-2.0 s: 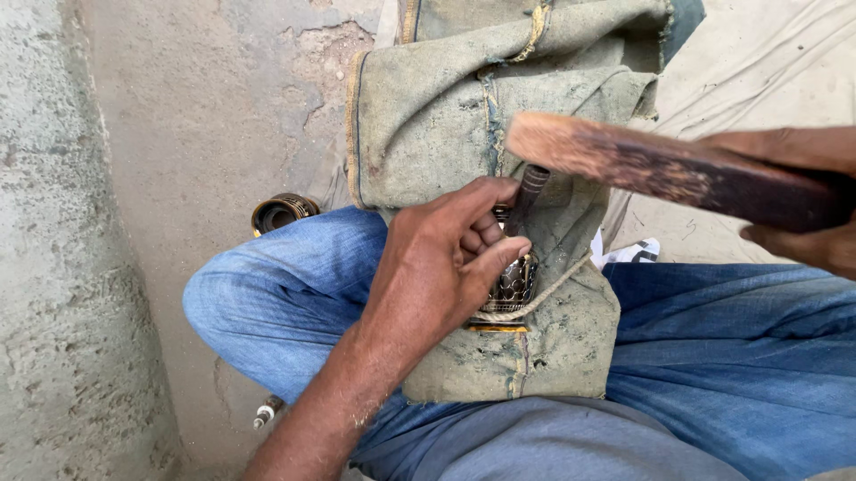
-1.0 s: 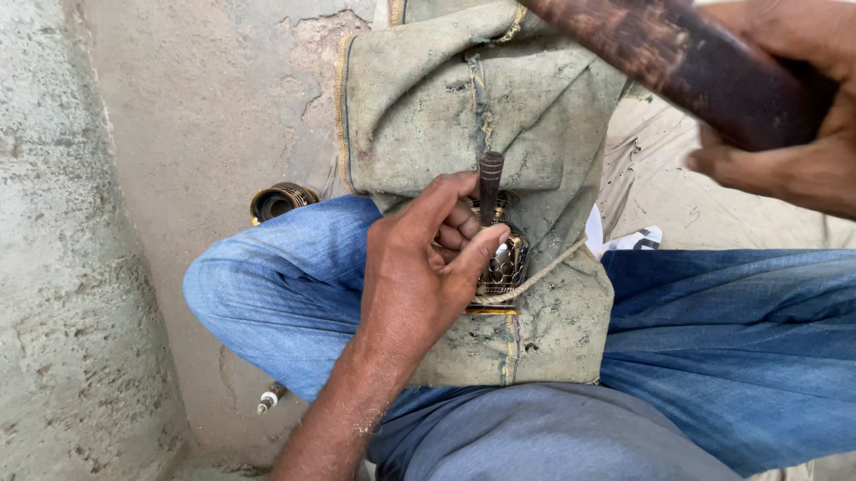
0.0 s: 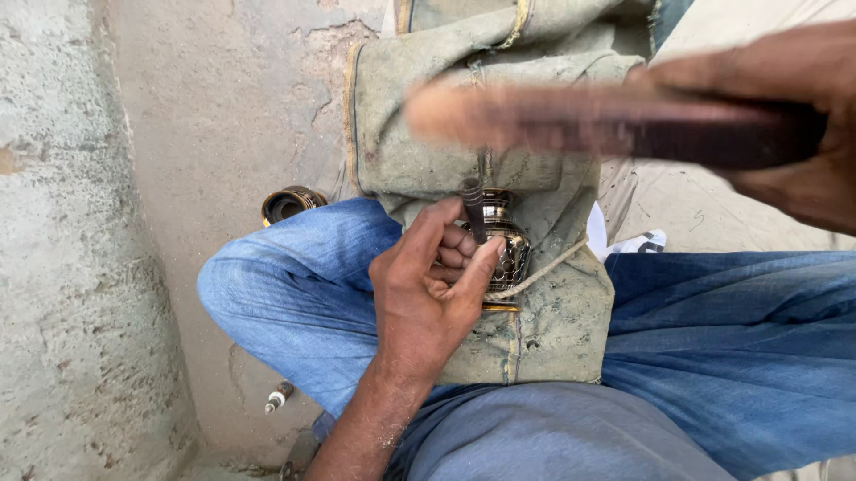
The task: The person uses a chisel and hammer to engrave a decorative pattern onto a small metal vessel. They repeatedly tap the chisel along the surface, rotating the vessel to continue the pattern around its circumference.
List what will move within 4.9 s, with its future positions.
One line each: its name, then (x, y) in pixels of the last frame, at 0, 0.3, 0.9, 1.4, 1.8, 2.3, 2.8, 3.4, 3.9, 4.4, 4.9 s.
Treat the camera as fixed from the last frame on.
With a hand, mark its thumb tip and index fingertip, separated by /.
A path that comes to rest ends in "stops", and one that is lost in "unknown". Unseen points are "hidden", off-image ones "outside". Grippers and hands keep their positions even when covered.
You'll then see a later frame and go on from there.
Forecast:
dark wooden mallet stick: (618, 123) (604, 76) (675, 103) (537, 207) (566, 181) (553, 185) (588, 175) (704, 23) (619, 107) (591, 95) (658, 46)
dark metal chisel: (476, 216) (469, 229) (440, 266) (444, 255) (445, 262) (502, 280) (446, 224) (468, 191) (472, 196) (487, 184) (499, 183)
left hand: (499, 247)/(470, 204) (496, 251)/(464, 217) (470, 293)/(441, 260) (461, 285)/(448, 241) (461, 294)/(452, 246) (487, 301)/(495, 278) (473, 258)/(458, 217) (503, 213)/(474, 201) (498, 212)/(469, 183) (508, 217)/(484, 178) (517, 221)/(500, 172)
right hand: (689, 150)/(642, 71) (696, 161)/(645, 72) (659, 207)/(669, 154) (534, 253)/(519, 206) (565, 251)/(543, 193) (549, 234)/(535, 196) (574, 241)/(569, 194) (717, 137)/(723, 10) (702, 90)/(609, 15) (698, 121)/(658, 55) (695, 145)/(675, 39)

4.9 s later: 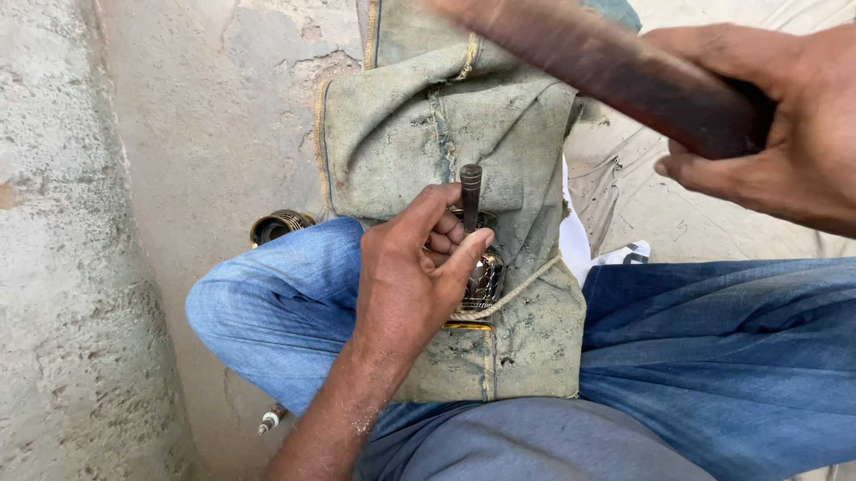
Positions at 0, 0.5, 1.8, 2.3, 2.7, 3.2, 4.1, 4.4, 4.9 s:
dark wooden mallet stick: (615, 69) (646, 158) (673, 221) (703, 239) (681, 275) (779, 328) (798, 288) (721, 323) (768, 322)
dark metal chisel: (471, 203) (487, 205) (523, 223) (538, 237) (545, 253) (553, 272) (535, 255) (546, 279) (530, 215)
left hand: (489, 239)/(471, 193) (498, 242)/(482, 194) (510, 263)/(518, 210) (524, 275)/(538, 223) (527, 290)/(546, 241) (527, 300)/(560, 257) (514, 296)/(538, 240) (515, 303)/(550, 267) (513, 264)/(540, 201)
right hand: (658, 161)/(629, 62) (697, 211)/(648, 146) (704, 289)/(689, 211) (686, 330)/(714, 294) (667, 373)/(695, 346) (671, 377)/(701, 369) (707, 368)/(737, 334) (664, 395)/(694, 353) (690, 374)/(714, 352)

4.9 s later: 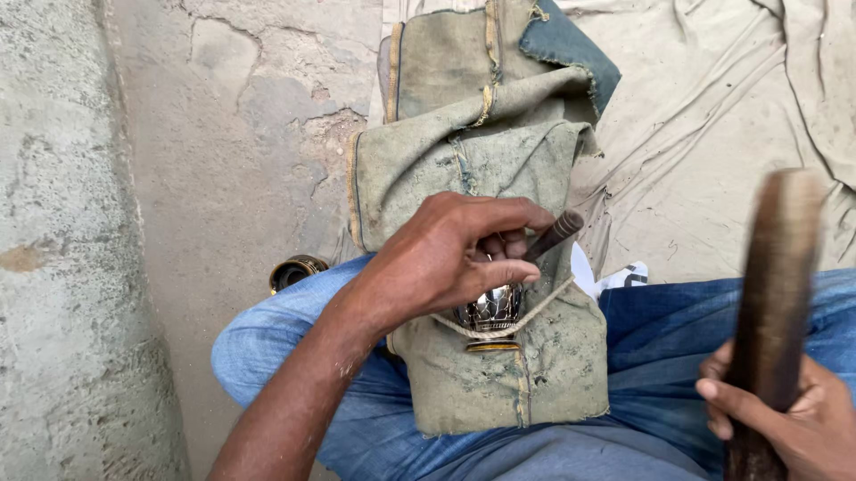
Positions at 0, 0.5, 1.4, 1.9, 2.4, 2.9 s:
dark wooden mallet stick: (770, 327) (714, 373) (713, 378) (811, 404) (692, 398) hidden
dark metal chisel: (550, 238) (572, 278) (574, 296) (572, 294) (466, 219) hidden
left hand: (538, 284)/(557, 224) (534, 308)/(578, 266) (543, 318)/(596, 284) (538, 312)/(590, 283) (454, 258)/(461, 209) (485, 352)/(476, 291)
right hand: (707, 386)/(725, 362) (673, 421)/(693, 394) (708, 436)/(731, 405) (700, 422)/(729, 401) (701, 475)/(723, 450) (529, 351)/(535, 324)

